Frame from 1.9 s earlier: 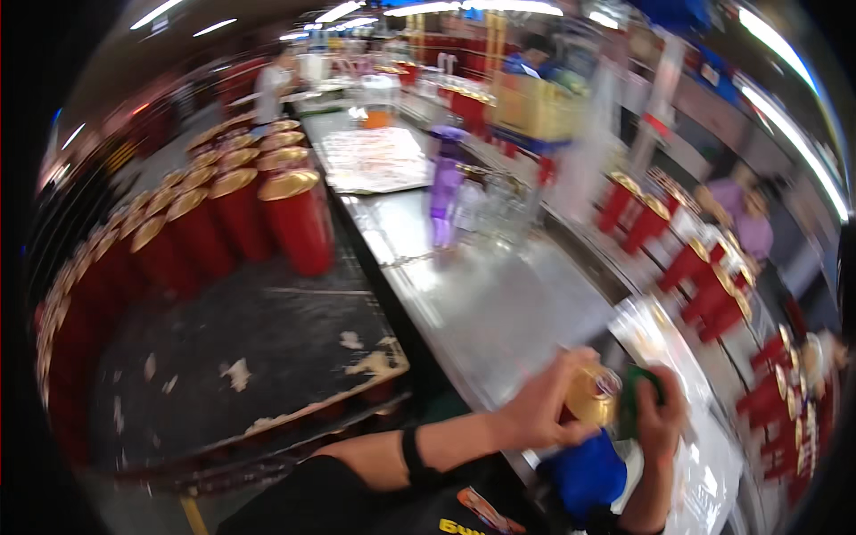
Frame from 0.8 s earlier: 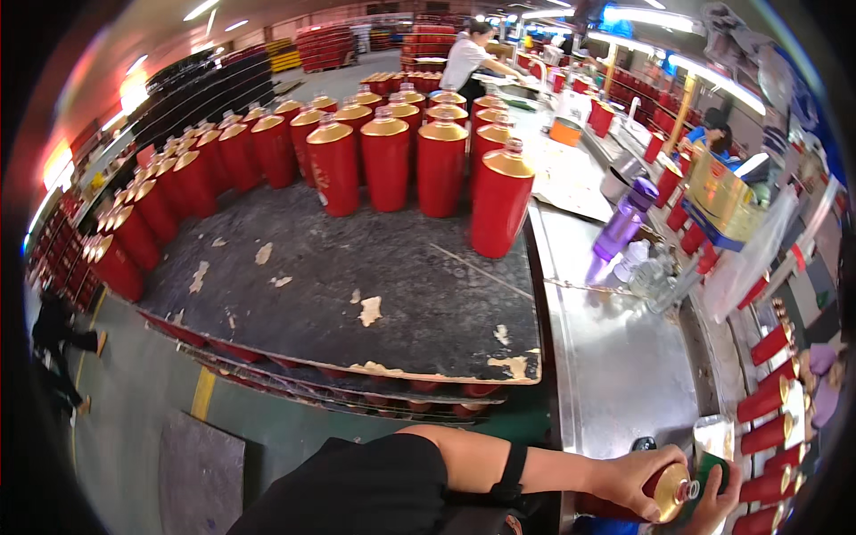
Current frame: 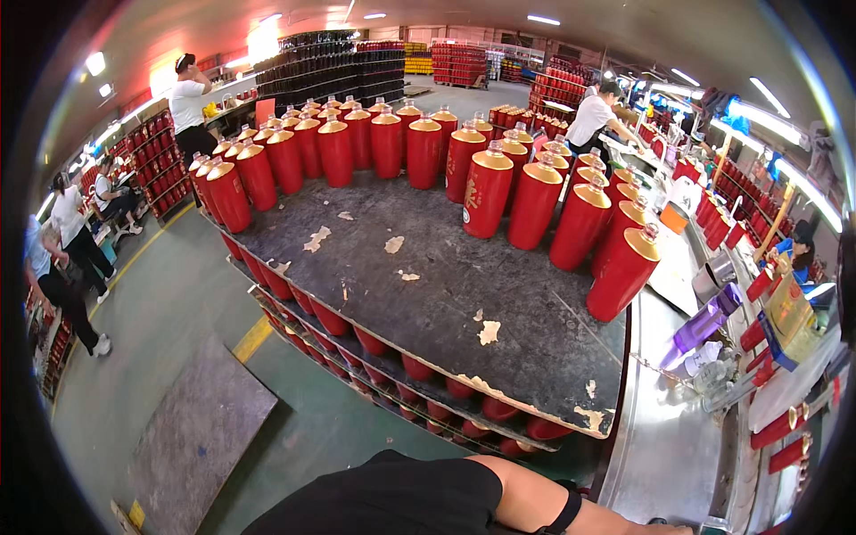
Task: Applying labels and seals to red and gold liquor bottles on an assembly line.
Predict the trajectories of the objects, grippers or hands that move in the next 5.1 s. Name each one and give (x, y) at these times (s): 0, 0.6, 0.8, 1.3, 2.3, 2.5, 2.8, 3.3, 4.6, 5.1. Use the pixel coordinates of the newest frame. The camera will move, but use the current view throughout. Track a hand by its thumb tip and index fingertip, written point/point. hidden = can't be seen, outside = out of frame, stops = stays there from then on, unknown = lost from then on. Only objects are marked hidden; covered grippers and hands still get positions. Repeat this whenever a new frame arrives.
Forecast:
right hand: outside/(719, 532) outside/(718, 531) outside outside/(714, 534) outside outside outside outside outside outside

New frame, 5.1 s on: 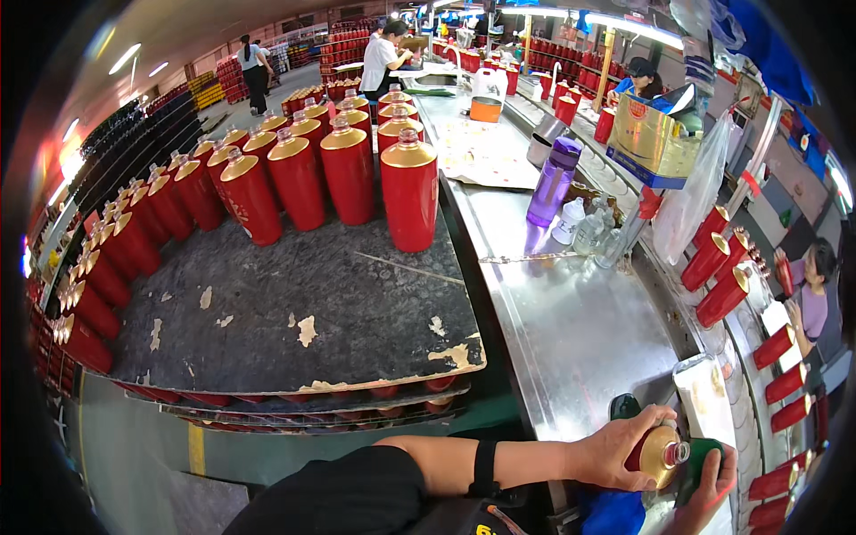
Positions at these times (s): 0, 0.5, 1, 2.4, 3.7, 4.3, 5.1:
green plastic scraper: (700, 463) (698, 446) (701, 443) (690, 426) (683, 489) hidden hidden
left hand: (651, 483)/(673, 412) (654, 482)/(664, 421) (657, 476)/(669, 424) (656, 474)/(674, 420) (623, 483)/(652, 401) (619, 479)/(637, 466) (664, 446)/(667, 411)
right hand: (715, 450)/(707, 452) (708, 434)/(706, 433) (709, 430)/(710, 434) (705, 415)/(704, 416) (671, 495)/(690, 483) (636, 482)/(676, 437) (612, 470)/(692, 434)

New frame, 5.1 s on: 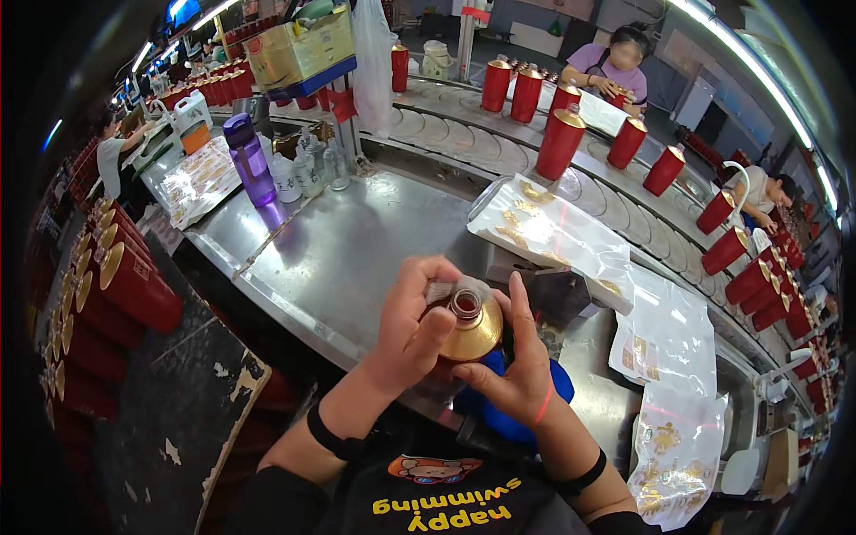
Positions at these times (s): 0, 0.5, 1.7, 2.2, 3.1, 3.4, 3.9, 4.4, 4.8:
red bottle with gold shoulder: (464, 332) (462, 323) (472, 322) (467, 321) (482, 309) (540, 356) (530, 340) (504, 328) (500, 321)
green plastic scraper: hidden (505, 375) (525, 351) (530, 363) (550, 320) hidden hidden hidden hidden
left hand: (462, 325)/(458, 278) (477, 363)/(431, 272) (491, 366)/(443, 290) (484, 364)/(438, 288) (498, 314)/(463, 253) (549, 307)/(560, 313) (535, 287)/(536, 276) (490, 287)/(503, 281) (483, 281)/(494, 274)
right hand: (455, 372)/(517, 275) (493, 372)/(494, 356) (509, 374)/(517, 352) (514, 382)/(527, 359) (548, 327)/(551, 290) (577, 356)/(587, 318) (630, 362)/(632, 334) (707, 459)/(707, 461) (705, 476)/(697, 482)

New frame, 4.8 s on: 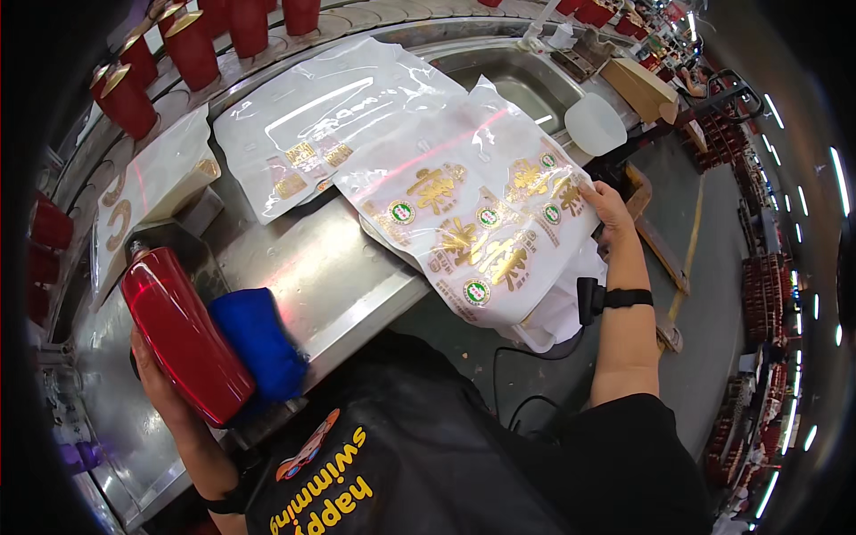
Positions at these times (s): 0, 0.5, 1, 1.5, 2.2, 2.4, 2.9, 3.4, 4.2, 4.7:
gold character decal with green emblem: (428, 194) (428, 194) (428, 194) (427, 192) (485, 144) (491, 141) (494, 141) (473, 134) (268, 294) (203, 265)
left hand: (134, 342)/(143, 310) (135, 347)/(142, 315) (136, 343)/(145, 312) (135, 342)/(143, 311) (139, 342)/(151, 308) (139, 341)/(152, 308) (137, 344)/(150, 312) (135, 348)/(118, 311) (275, 286)/(267, 290) (262, 289)/(232, 247)
right hand: (580, 182)/(578, 192) (575, 182)/(575, 183) (583, 172)/(590, 176) (509, 177)/(483, 163) (522, 138)/(507, 131) (515, 121)/(530, 114) (504, 124)/(501, 106) (496, 106)/(496, 99) (289, 281)/(290, 263) (266, 262)/(261, 251)

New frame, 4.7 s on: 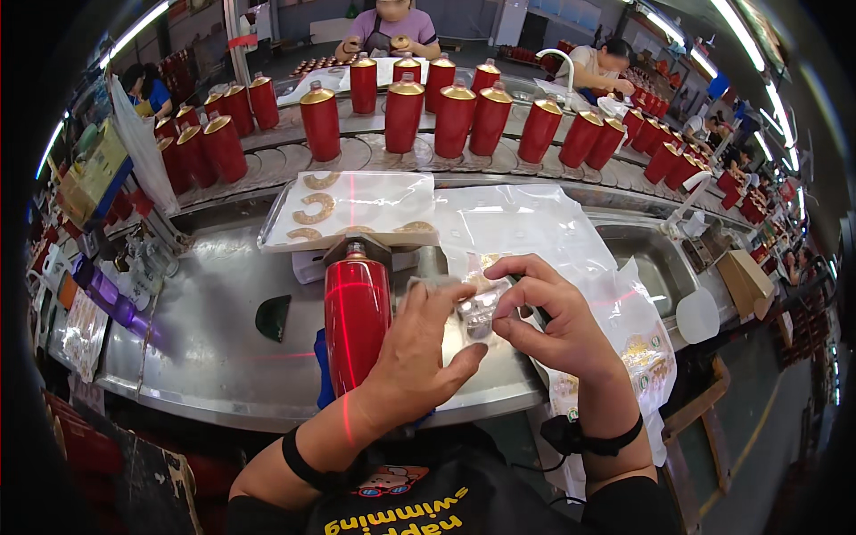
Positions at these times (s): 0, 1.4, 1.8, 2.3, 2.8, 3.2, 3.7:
red bottle with gold shoulder: (357, 321) (327, 333) (317, 319) (298, 305) (302, 314) stops
gold character decal with green emblem: (481, 308) (442, 228) (379, 275) (334, 312) (334, 326) (327, 329) (323, 340)
left hand: (478, 342)/(476, 306) (321, 400)/(282, 322) (310, 383)/(267, 305) (263, 339)/(263, 291) (281, 315)/(273, 269) (276, 309)/(269, 261) (275, 317)/(269, 270)
right hand: (499, 328)/(503, 321) (408, 197)/(416, 190) (306, 221)/(315, 208) (286, 257)/(294, 248) (293, 297)/(288, 262) (290, 296)/(289, 257) (288, 310)/(281, 267)

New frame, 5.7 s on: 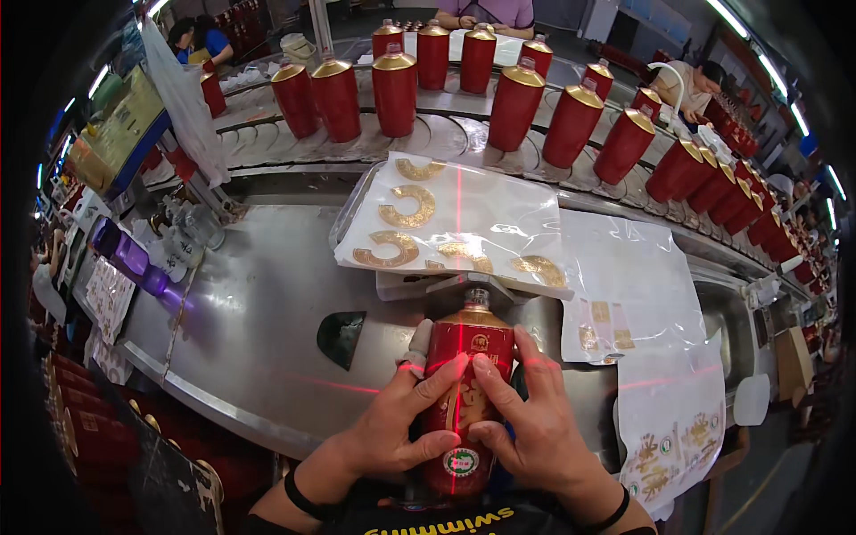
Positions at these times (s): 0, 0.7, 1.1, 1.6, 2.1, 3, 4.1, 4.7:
red bottle with gold shoulder: (464, 401) (429, 390) (416, 387) (399, 379) (393, 378) (370, 364) (362, 369) (381, 363)
green plastic scraper: hidden hidden hidden hidden hidden hidden (420, 338) (367, 408)
gold character decal with green emblem: (467, 404) (434, 388) (420, 382) (402, 376) (395, 373) (372, 358) (371, 369) (385, 352)
left hand: (460, 442)/(463, 357) (424, 428)/(424, 342) (412, 420)/(413, 334) (387, 415)/(389, 326) (384, 445)/(388, 336) (362, 433)/(363, 317) (364, 425)/(366, 318) (369, 453)/(336, 357)
right hand: (470, 427)/(474, 361) (446, 406)/(452, 341) (431, 398)/(436, 333) (426, 397)/(434, 321) (416, 434)/(418, 333) (390, 447)/(398, 314) (414, 319)/(427, 295) (381, 433)/(356, 414)

